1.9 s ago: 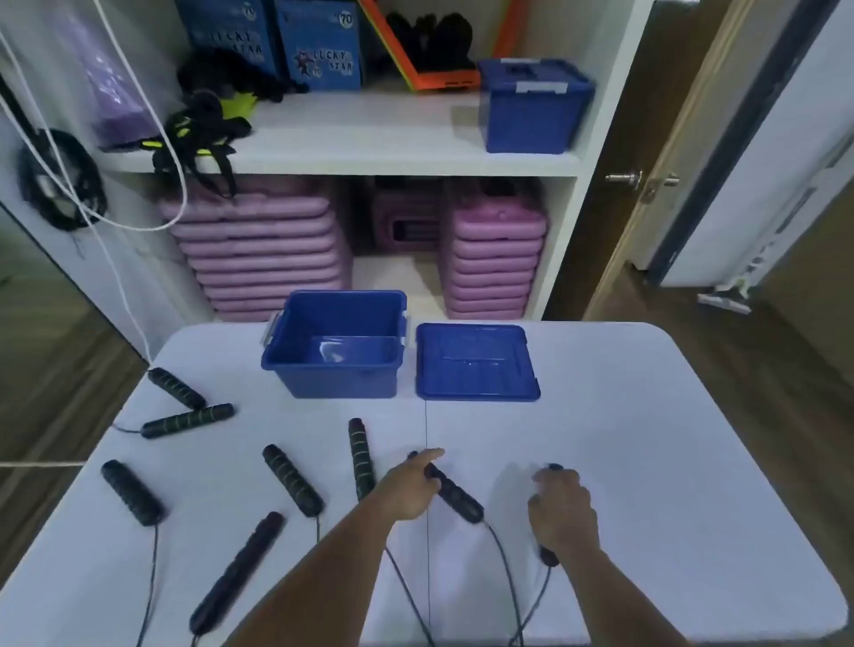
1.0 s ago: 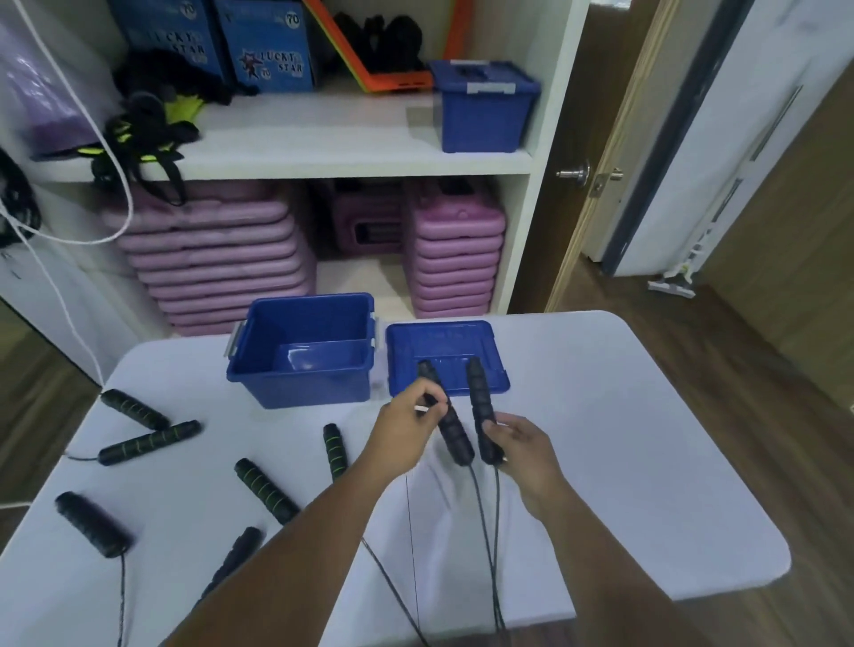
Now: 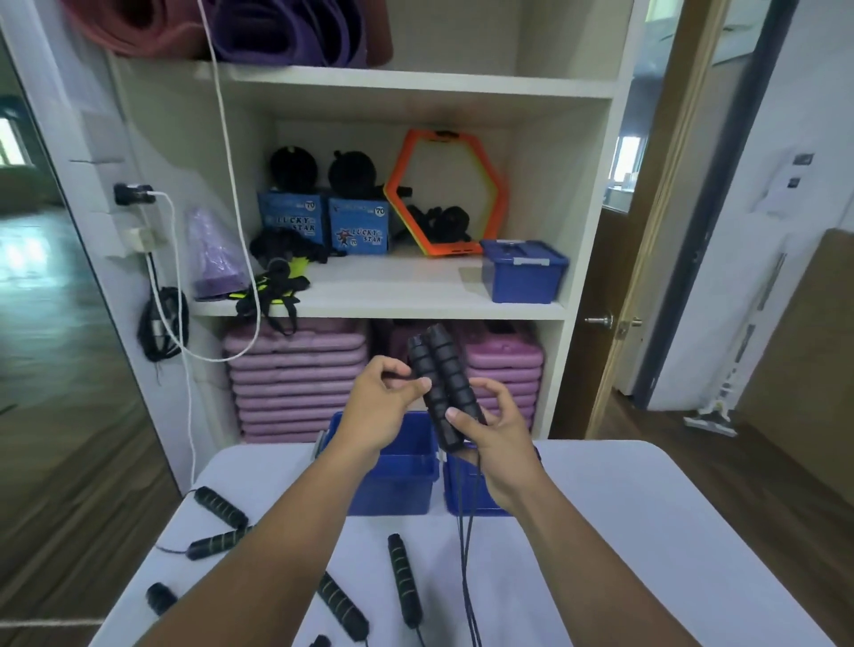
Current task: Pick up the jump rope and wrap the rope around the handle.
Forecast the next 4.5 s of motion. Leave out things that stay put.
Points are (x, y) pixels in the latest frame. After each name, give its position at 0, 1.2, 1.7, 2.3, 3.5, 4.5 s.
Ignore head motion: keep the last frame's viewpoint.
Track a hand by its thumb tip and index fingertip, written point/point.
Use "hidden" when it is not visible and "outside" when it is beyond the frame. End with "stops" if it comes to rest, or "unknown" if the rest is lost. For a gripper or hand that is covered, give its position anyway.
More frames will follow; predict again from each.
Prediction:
black jump rope with foam handles: (446, 384) (378, 343) (304, 291) (365, 366) (394, 359) (442, 390)
left hand: (425, 378)/(411, 374) (409, 361)/(400, 368) (327, 263)/(330, 279) (363, 387)/(347, 370) (383, 409)/(388, 353) (415, 430)/(420, 367)
right hand: (448, 414)/(463, 385) (458, 363)/(454, 390) (441, 398)/(448, 429) (434, 385)/(437, 390) (420, 394)/(413, 418) (447, 347)/(447, 345)

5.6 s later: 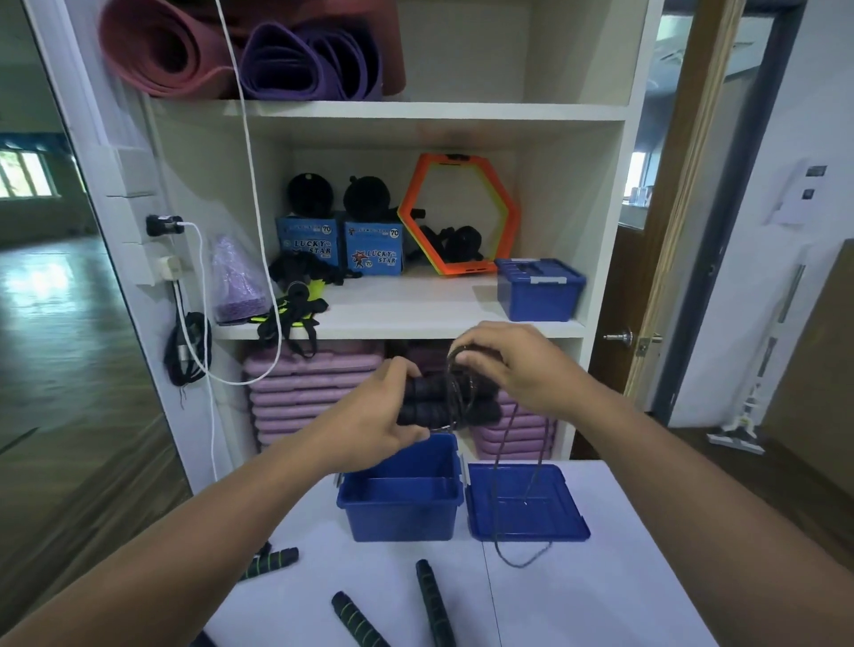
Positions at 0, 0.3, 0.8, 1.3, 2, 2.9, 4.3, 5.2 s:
black jump rope with foam handles: (448, 400) (472, 405) (451, 342) (442, 398) (471, 360) (473, 440) (419, 386) (462, 457)
left hand: (430, 427)/(421, 380) (447, 442)/(439, 387) (445, 364)/(420, 346) (435, 425)/(431, 374) (460, 400)/(437, 358) (450, 452)/(453, 399) (416, 393)/(392, 365) (445, 468)/(435, 425)
right hand: (459, 358)/(449, 357) (490, 351)/(479, 352) (474, 409)/(454, 414) (498, 381)/(489, 389) (481, 405)/(467, 422) (470, 388)/(472, 387) (450, 435)/(453, 451) (459, 435)/(477, 415)

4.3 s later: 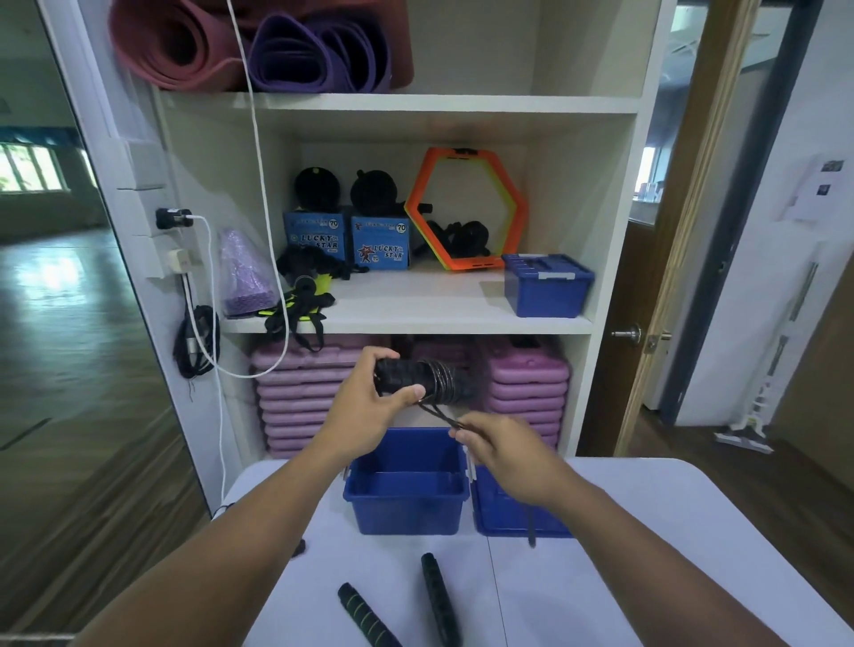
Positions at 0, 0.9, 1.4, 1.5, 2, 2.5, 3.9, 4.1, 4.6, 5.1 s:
black jump rope with foam handles: (427, 380) (470, 451) (450, 464) (451, 463) (424, 431) (418, 426) (453, 453) (455, 448) (435, 425) (426, 415)
left hand: (423, 387)/(400, 359) (453, 462)/(443, 419) (427, 463)/(426, 410) (427, 456)/(425, 402) (422, 382)/(427, 375) (438, 430)/(427, 378) (451, 472)/(468, 423) (448, 464)/(451, 425) (421, 445)/(431, 400) (423, 435)/(420, 397)
right hand: (458, 430)/(460, 445) (467, 429)/(486, 410) (441, 429)/(445, 441) (437, 420)/(439, 442) (438, 395)/(432, 427) (452, 422)/(490, 448) (479, 413)/(471, 422) (484, 413)/(490, 427) (499, 380)/(492, 394) (511, 346)/(521, 351)

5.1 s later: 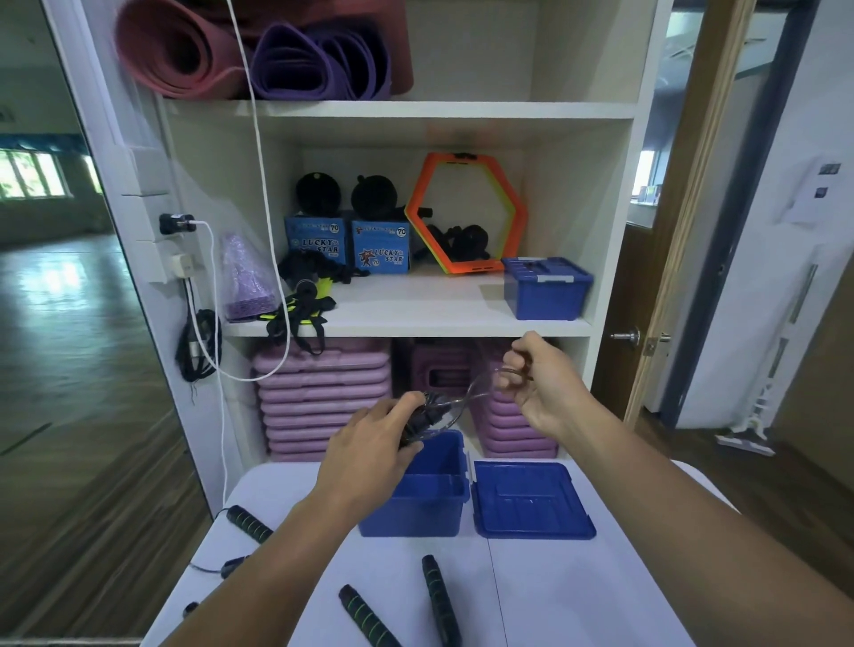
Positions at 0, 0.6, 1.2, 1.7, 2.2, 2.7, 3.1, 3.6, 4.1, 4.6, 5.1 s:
black jump rope with foam handles: (426, 416) (366, 387) (400, 390) (394, 384) (392, 381) (407, 407) (416, 441) (418, 424) (424, 422) (433, 436) (408, 427)
left hand: (422, 436)/(420, 398) (378, 408)/(362, 377) (394, 414)/(394, 380) (404, 409)/(392, 377) (405, 405)/(394, 374) (421, 438)/(419, 375) (426, 480)/(433, 411) (432, 439)/(431, 395) (415, 423)/(401, 420) (425, 454)/(404, 431) (409, 434)/(383, 423)
right hand: (509, 347)/(518, 352) (479, 441)/(489, 436) (407, 414)/(413, 462) (435, 411)/(462, 429) (436, 403)/(463, 430) (441, 396)/(455, 408) (425, 390)/(453, 412) (436, 394)/(447, 410) (438, 398)/(452, 414) (430, 396)/(449, 409) (430, 390)/(421, 412)

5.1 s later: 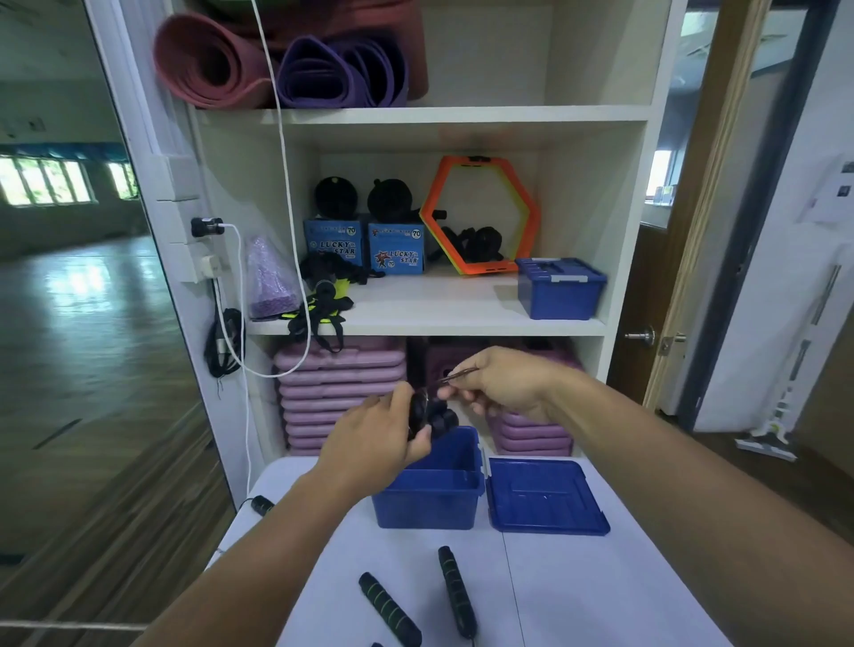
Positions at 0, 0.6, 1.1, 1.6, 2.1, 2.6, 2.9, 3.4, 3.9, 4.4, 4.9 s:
black jump rope with foam handles: (430, 415) (431, 387) (435, 384) (439, 382) (435, 376) (427, 370) (432, 369) (445, 389) (447, 386) (433, 403) (433, 409)
left hand: (430, 421)/(406, 411) (431, 389)/(421, 378) (436, 381)/(430, 362) (436, 379)/(433, 356) (426, 359)/(417, 340) (424, 348)/(412, 332) (444, 345)/(423, 320) (409, 316)/(429, 335) (442, 325)/(429, 349) (440, 351)/(437, 344) (439, 356)/(440, 356)
right hand: (450, 381)/(442, 401) (492, 395)/(474, 403) (474, 365)/(477, 389) (465, 355)/(477, 374) (462, 354)/(470, 387) (444, 333)/(428, 343) (445, 332)/(431, 341) (453, 326)/(441, 330) (460, 331)/(447, 325) (452, 347)/(438, 343) (448, 346)/(437, 343)

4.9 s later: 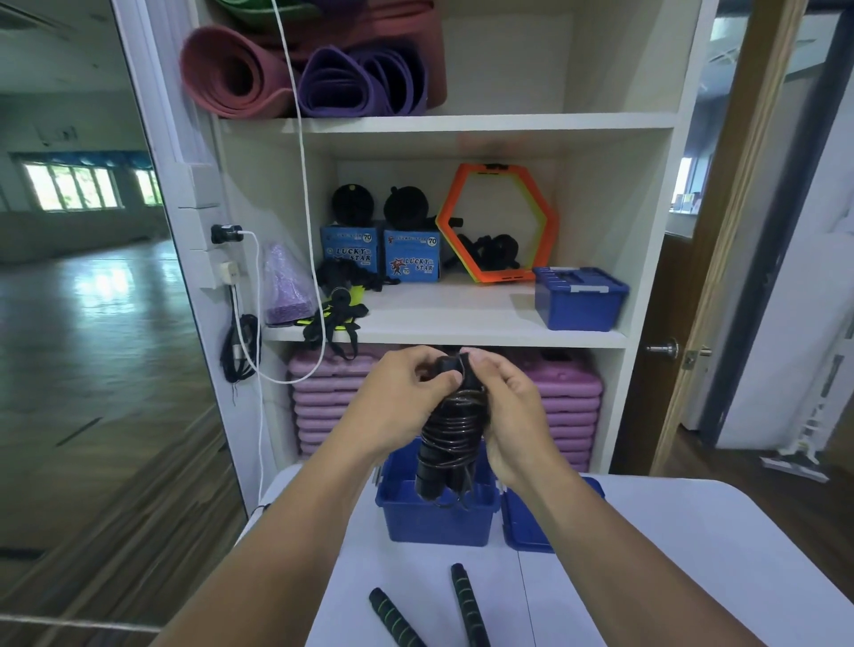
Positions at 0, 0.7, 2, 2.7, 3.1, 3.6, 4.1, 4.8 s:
black jump rope with foam handles: (451, 427) (443, 408) (436, 397) (446, 383) (458, 382) (456, 385) (450, 402) (450, 383)
left hand: (459, 371)/(459, 371) (436, 352)/(439, 349) (431, 339)/(434, 342) (448, 308)/(449, 324) (447, 315)/(448, 300) (450, 324)/(455, 318) (425, 339)/(445, 327) (453, 324)/(449, 336)
right hand: (468, 360)/(457, 357) (450, 356)/(438, 357) (439, 309)/(433, 338) (453, 294)/(445, 304) (468, 288)/(462, 296) (469, 294)/(462, 303) (454, 304)/(447, 317) (460, 300)/(460, 297)

